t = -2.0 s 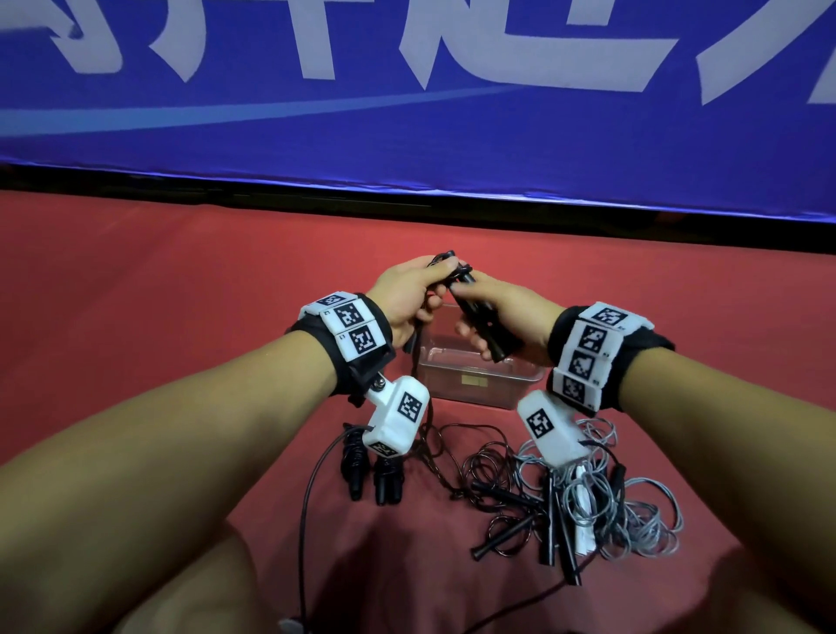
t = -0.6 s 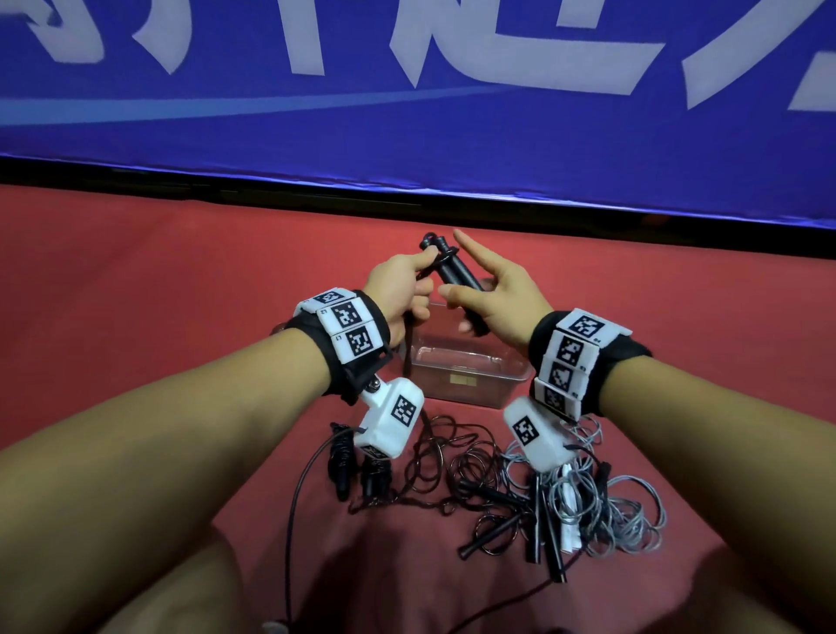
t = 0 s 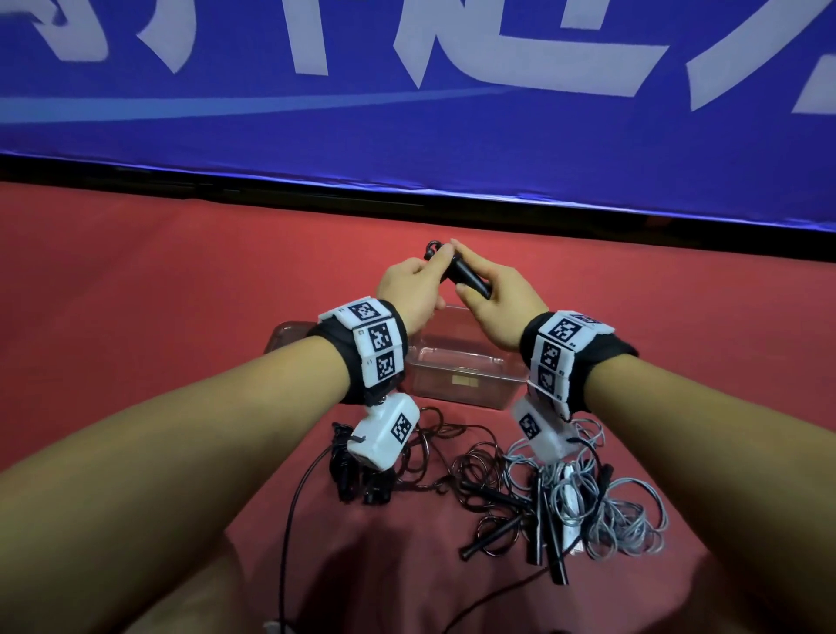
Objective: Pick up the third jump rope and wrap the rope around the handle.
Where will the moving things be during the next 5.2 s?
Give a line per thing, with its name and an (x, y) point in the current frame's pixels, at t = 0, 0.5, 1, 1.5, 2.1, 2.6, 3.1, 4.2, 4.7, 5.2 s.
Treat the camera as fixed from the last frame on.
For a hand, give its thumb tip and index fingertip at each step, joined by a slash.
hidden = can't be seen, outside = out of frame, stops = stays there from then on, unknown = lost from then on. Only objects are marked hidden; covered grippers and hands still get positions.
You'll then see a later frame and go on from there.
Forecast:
black jump rope: (462, 273) (448, 285) (458, 284) (464, 274) (453, 281) (466, 269) (444, 278) (457, 269) (463, 276) (468, 270)
left hand: (443, 243)/(444, 278) (429, 254)/(429, 278) (429, 251)/(444, 267) (431, 251)/(442, 284) (440, 250)/(440, 280) (434, 253)/(436, 239) (432, 247)/(433, 260) (428, 247)/(433, 250) (436, 243)/(428, 227) (443, 250)/(439, 225)
right hand: (458, 285)/(448, 235) (443, 298)/(431, 270) (449, 286)/(437, 277) (458, 286)/(453, 247) (446, 287)/(436, 255) (463, 288)/(458, 239) (445, 286)/(441, 249) (448, 290)/(449, 241) (469, 277)/(449, 255) (468, 286)/(459, 237)

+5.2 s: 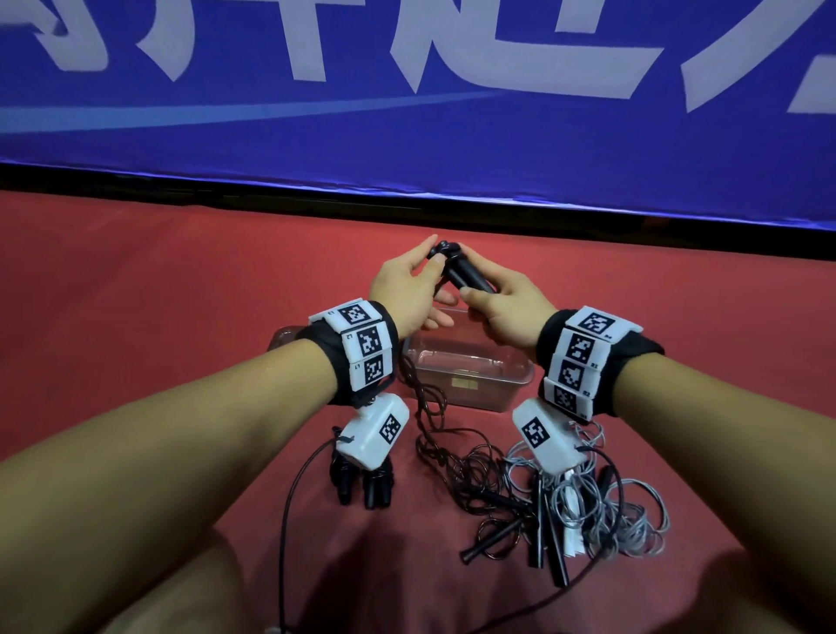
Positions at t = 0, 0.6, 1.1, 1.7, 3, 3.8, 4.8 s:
black jump rope: (465, 273) (449, 278) (465, 279) (469, 268) (467, 276) (465, 279) (456, 283)
left hand: (440, 253)/(436, 229) (436, 252)/(433, 253) (436, 252)/(439, 249) (444, 259)/(454, 239) (455, 269)/(462, 225) (445, 257)/(451, 243) (434, 253)/(436, 246)
right hand: (465, 289)/(455, 241) (459, 272)/(452, 255) (458, 282)/(445, 271) (463, 283)/(464, 239) (467, 280)/(462, 250) (462, 282)/(442, 264) (449, 287)/(445, 262)

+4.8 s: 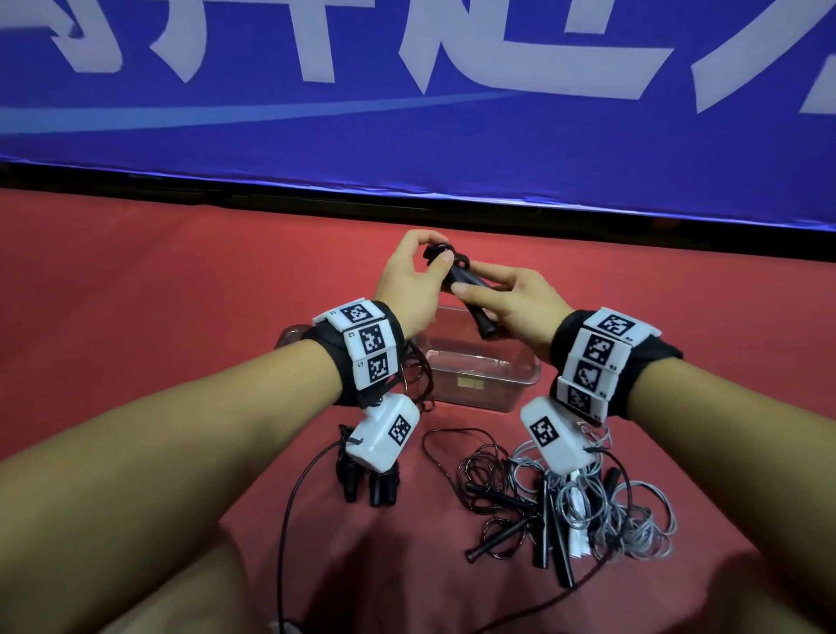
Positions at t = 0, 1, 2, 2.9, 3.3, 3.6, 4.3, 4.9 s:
black jump rope: (464, 282) (472, 268) (472, 271) (472, 288) (477, 270) (483, 261) (469, 274) (478, 267)
left hand: (443, 253)/(444, 246) (452, 250)/(454, 234) (450, 250)/(457, 232) (452, 272)/(465, 262) (457, 265)/(467, 236) (455, 286)/(469, 229) (446, 253)/(455, 238) (459, 275)/(466, 233)
right hand: (457, 287)/(453, 262) (466, 291)/(466, 243) (480, 261)/(459, 252) (461, 297)/(452, 288) (474, 277)/(464, 249) (482, 273)/(473, 231) (474, 265)/(462, 284) (475, 288)/(472, 253)

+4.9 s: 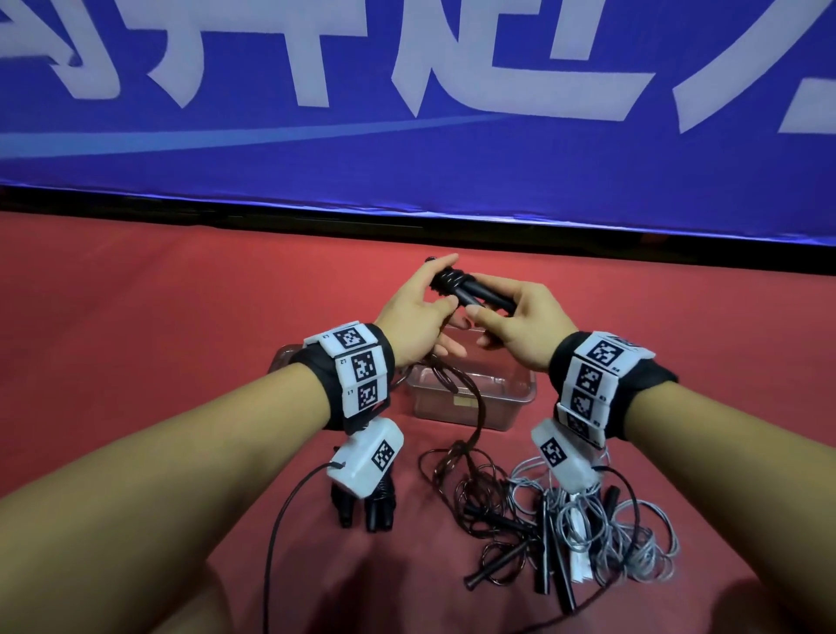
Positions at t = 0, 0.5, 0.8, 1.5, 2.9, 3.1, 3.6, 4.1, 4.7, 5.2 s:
black jump rope: (470, 288) (459, 290) (465, 297) (445, 285) (470, 284) (474, 279) (472, 293) (474, 294) (470, 296) (467, 299)
left hand: (452, 296)/(457, 254) (440, 274)/(452, 265) (448, 278)/(461, 269) (456, 284)/(443, 232) (456, 296)/(456, 238) (458, 293)/(454, 237) (448, 291)/(461, 252) (446, 320)/(456, 250) (431, 329)/(460, 263) (456, 331)/(464, 252)
right hand: (468, 309)/(464, 274) (455, 312)/(460, 276) (482, 280)/(453, 310) (461, 294)/(457, 278) (474, 307)/(468, 278) (475, 304)/(472, 266) (487, 278)/(471, 297) (480, 283)/(469, 306) (471, 292)/(460, 306) (463, 311)/(465, 290)

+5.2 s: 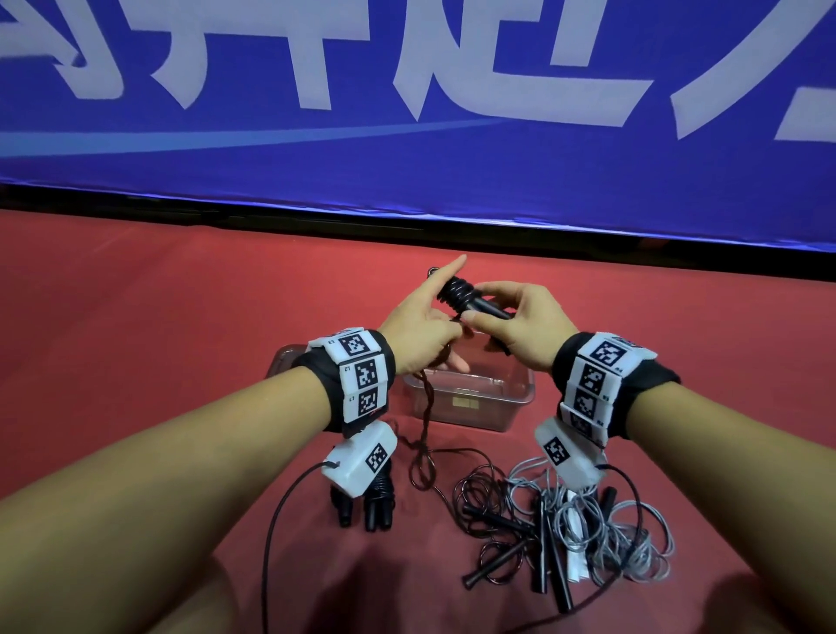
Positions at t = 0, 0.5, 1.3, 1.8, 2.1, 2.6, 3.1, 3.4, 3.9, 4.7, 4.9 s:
black jump rope: (468, 301) (474, 294) (475, 293) (470, 281) (463, 281) (463, 299) (472, 282) stops
left hand: (456, 332)/(465, 255) (464, 295)/(471, 255) (461, 326)/(474, 260) (442, 302)/(465, 246) (454, 282)/(462, 247) (460, 295)/(473, 282) (466, 302)/(474, 250) (459, 298)/(472, 249) (467, 315)/(466, 245) (462, 297)/(465, 241) (453, 281)/(467, 250)
right hand: (464, 313)/(466, 292) (467, 319)/(478, 287) (491, 284)/(469, 291) (477, 289)/(475, 270) (466, 297)/(478, 287) (473, 300)/(479, 300) (477, 291)/(471, 281) (491, 268)/(477, 302) (465, 303)/(480, 305) (474, 300)/(494, 293) (469, 303)/(491, 293)

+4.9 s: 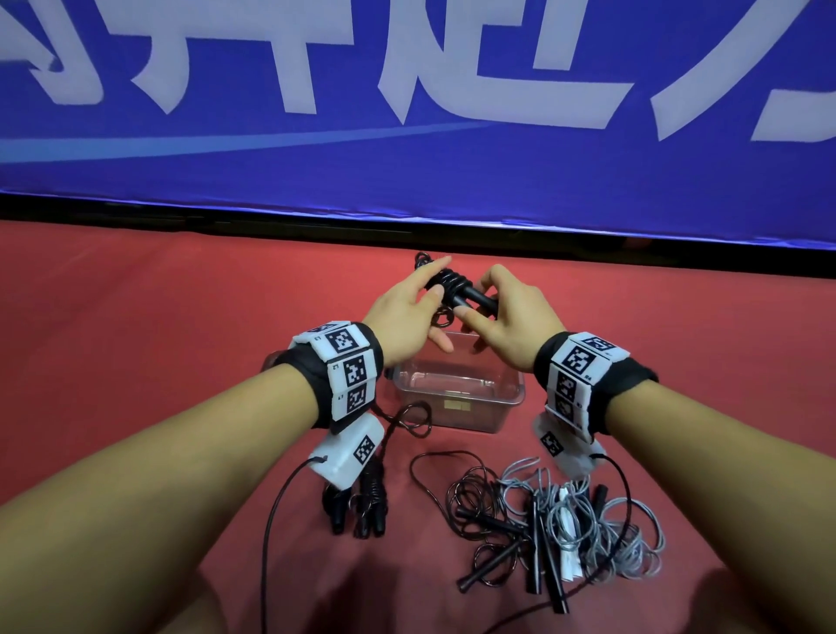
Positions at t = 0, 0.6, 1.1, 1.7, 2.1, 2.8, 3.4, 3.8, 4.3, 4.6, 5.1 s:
black jump rope: (458, 289) (450, 294) (451, 285) (445, 291) (445, 291) (445, 296) (440, 297) (428, 298) (436, 282) (442, 282) (436, 291)
left hand: (440, 284)/(454, 253) (436, 288)/(442, 270) (450, 293)/(434, 231) (441, 295)/(461, 278) (445, 292)/(467, 273) (435, 313)/(444, 273) (428, 295)/(435, 266) (443, 286)/(439, 283) (449, 281)/(433, 230) (440, 286)/(438, 250) (440, 291)/(440, 280)
right hand: (457, 306)/(478, 296) (467, 283)/(460, 297) (468, 284)/(448, 306) (447, 309)/(459, 292) (478, 292)/(450, 316) (463, 295)/(441, 280) (445, 313)/(459, 276) (439, 325)/(445, 277) (466, 279)/(452, 301) (464, 291)/(456, 276) (454, 294)/(447, 305)

